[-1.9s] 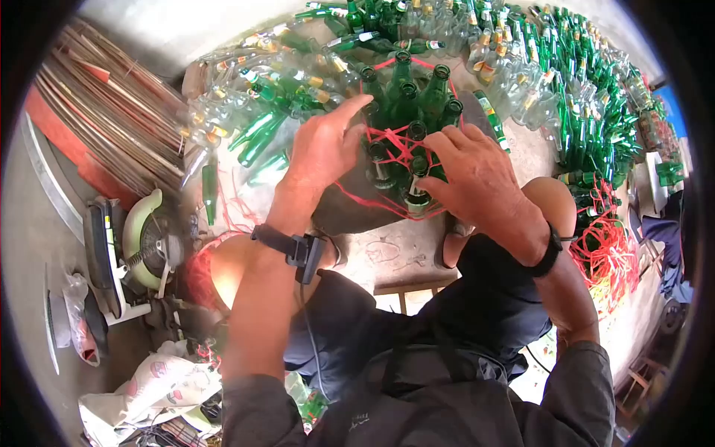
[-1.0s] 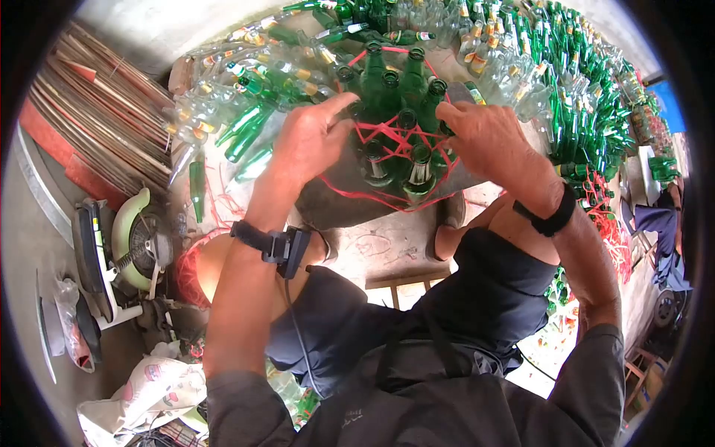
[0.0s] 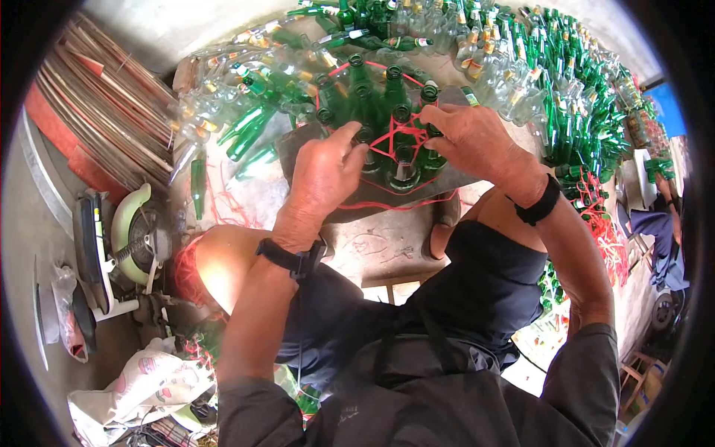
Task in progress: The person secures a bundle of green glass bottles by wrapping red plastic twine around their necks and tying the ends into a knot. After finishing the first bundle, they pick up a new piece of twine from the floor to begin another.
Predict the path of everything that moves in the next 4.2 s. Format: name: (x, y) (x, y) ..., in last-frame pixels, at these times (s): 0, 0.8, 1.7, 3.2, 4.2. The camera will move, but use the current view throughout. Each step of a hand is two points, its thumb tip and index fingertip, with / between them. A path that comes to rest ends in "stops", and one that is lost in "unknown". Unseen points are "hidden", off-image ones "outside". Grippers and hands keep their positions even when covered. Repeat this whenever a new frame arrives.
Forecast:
bundle of green glass bottles: (381, 121) (392, 131) (395, 131) (396, 131) (392, 138)
red plastic twine: (399, 133) (414, 141) (408, 145) (400, 143) (403, 137)
left hand: (361, 146)/(356, 125) (391, 166)/(382, 145) (389, 170)/(378, 146) (375, 137)/(371, 134) (368, 150)/(365, 154)
right hand: (434, 142)/(429, 120) (458, 136)/(447, 118) (424, 159)/(425, 122) (420, 153)/(425, 130) (410, 150)/(412, 116)

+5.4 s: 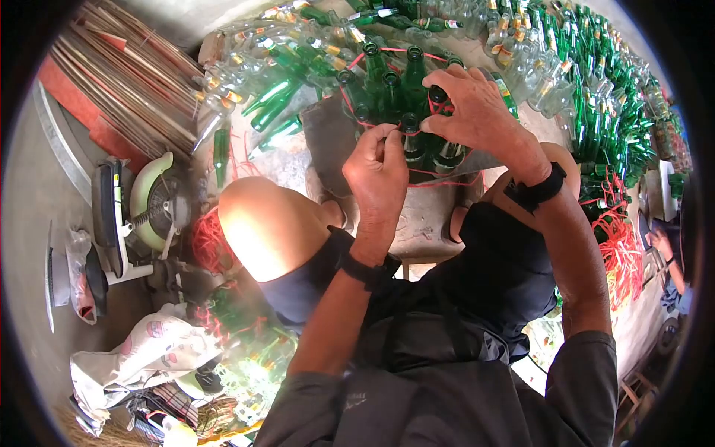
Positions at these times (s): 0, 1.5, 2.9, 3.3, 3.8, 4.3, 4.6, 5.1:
bundle of green glass bottles: (411, 110) (396, 111) (394, 109) (398, 107) stops
red plastic twine: (399, 130) (392, 128) (394, 124) (402, 117) (397, 116) (400, 115) (399, 115) (396, 120)
right hand: (434, 122)/(432, 81) (425, 107)/(398, 108) (423, 101)/(417, 102) (430, 82)/(434, 76) (404, 60)/(405, 60) (395, 61)/(397, 59) (390, 57)/(393, 60) (403, 62)/(393, 74)

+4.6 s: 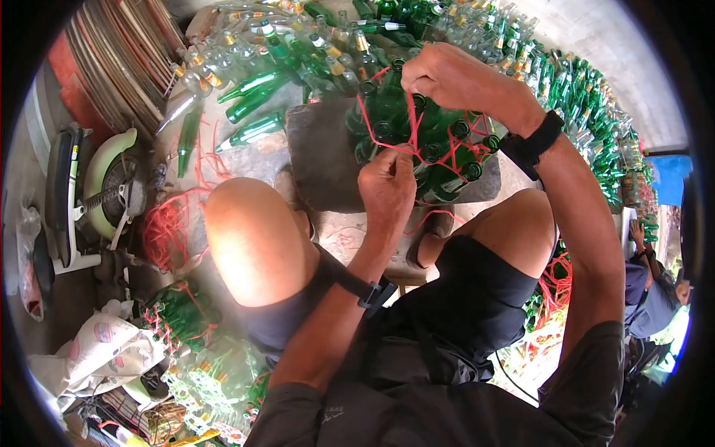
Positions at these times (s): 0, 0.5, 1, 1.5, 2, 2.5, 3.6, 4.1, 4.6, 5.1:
bundle of green glass bottles: (419, 132) (418, 135) (412, 133) (417, 137) (426, 135) stops
red plastic twine: (413, 143) (409, 147) (403, 149) (399, 149) (406, 145) (407, 144) (393, 144) (396, 141) (404, 144) (405, 144)
left hand: (405, 149)/(415, 157) (398, 161)/(404, 165) (396, 163)/(402, 170) (385, 165)/(387, 165) (385, 159)/(383, 157) (392, 123)/(390, 126) (369, 127)/(369, 118) (368, 131)/(367, 129) stops
right hand: (422, 82)/(421, 85) (432, 89)/(415, 98) (415, 146)/(422, 96) (423, 146)/(424, 108) (423, 149)/(420, 104) (423, 143)/(423, 119) (426, 141)/(424, 119) (426, 152)/(427, 112) (487, 168)/(493, 141) (499, 164)/(499, 136)

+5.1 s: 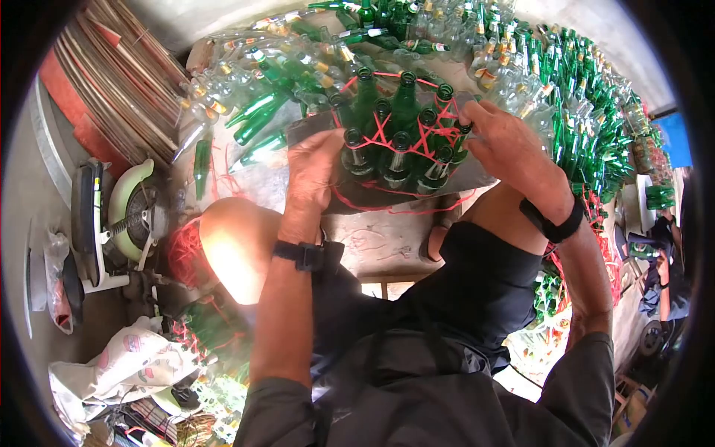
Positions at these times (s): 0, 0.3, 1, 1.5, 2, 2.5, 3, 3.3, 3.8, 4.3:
bundle of green glass bottles: (401, 129) (401, 128) (412, 130) (417, 128) (411, 131) (405, 131) stops
red plastic twine: (382, 140) (383, 140) (410, 151) (398, 163) (399, 162) (396, 163) (388, 162) (387, 162) (392, 159) (404, 148)
left hand: (343, 131)/(344, 131) (343, 131)/(344, 132) (381, 167)/(386, 165) (394, 174)/(398, 166) (394, 174)/(400, 166) (392, 170)/(398, 163) (387, 162)/(391, 177) (384, 161)/(387, 178) (388, 158)/(389, 183) (392, 158)/(396, 176)
right hand: (473, 142)/(468, 114) (468, 130)/(473, 121) (478, 96)/(475, 90) (477, 92)/(463, 77) (428, 163)/(424, 157) (425, 151)/(413, 155) (415, 152)/(394, 159) (420, 153)/(393, 166) (417, 150)/(411, 150) (440, 120)/(439, 119)

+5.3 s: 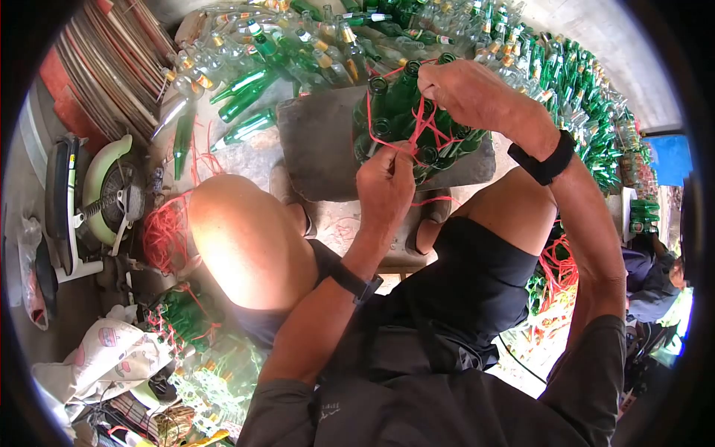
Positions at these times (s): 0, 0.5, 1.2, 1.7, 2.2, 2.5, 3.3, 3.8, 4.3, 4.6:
bundle of green glass bottles: (418, 118) (418, 120) (425, 119) (424, 119) (423, 118) (425, 117) (441, 113) (441, 114) (443, 109) (442, 108)
red plastic twine: (416, 139) (410, 144) (405, 143) (399, 141) (396, 138) (395, 138) (407, 135) (394, 135) stops
left hand: (404, 150)/(412, 152) (400, 156)/(411, 160) (393, 156)/(398, 164) (381, 151)/(387, 155) (377, 149)/(377, 154) (373, 147)/(375, 151) (382, 129)/(373, 135) (383, 111)/(381, 110) (373, 116)/(372, 116) (371, 112)/(373, 109)
right hand: (436, 88)/(435, 84) (432, 95)/(421, 101) (414, 145)/(430, 113) (416, 139)/(430, 114) (410, 139)/(429, 112) (408, 137)/(427, 114) (412, 137)/(424, 110) (412, 133)/(421, 111) (413, 137)/(429, 116) (416, 147)/(432, 108)

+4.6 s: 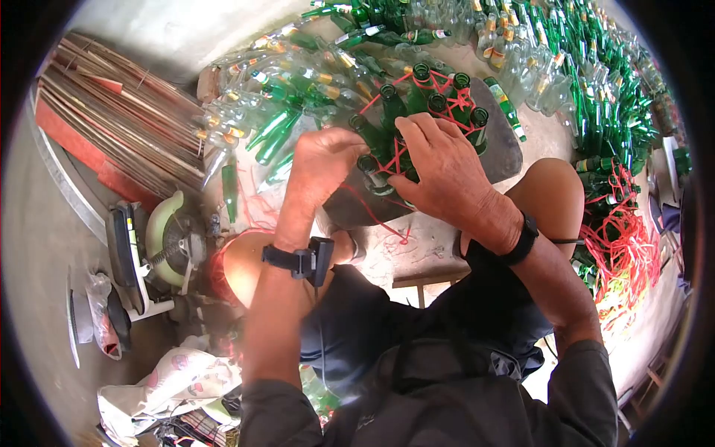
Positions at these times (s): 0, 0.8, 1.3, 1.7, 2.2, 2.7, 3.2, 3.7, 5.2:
bundle of green glass bottles: (418, 127) (414, 139) (410, 140) (414, 137) (404, 152) (406, 147) (404, 141) (391, 142) (402, 140)
red plastic twine: (391, 162) (402, 153) (401, 165) (416, 181) (415, 185) (410, 183) (401, 179) (407, 180) (420, 166)
left hand: (361, 147)/(364, 143) (358, 154)/(364, 160) (363, 165)/(370, 171) (416, 186)/(421, 186) (409, 193)/(416, 189) (410, 187)/(412, 190) (407, 181)/(408, 200) (408, 178)/(414, 200) (411, 181)/(418, 200)
right hand: (403, 173)/(406, 132) (449, 159)/(451, 134) (456, 143)/(449, 123) (459, 99)/(432, 94) (443, 142)/(423, 141) (414, 177)/(409, 183) (420, 179)/(418, 185) (425, 178)/(429, 174) (428, 116)/(430, 111)

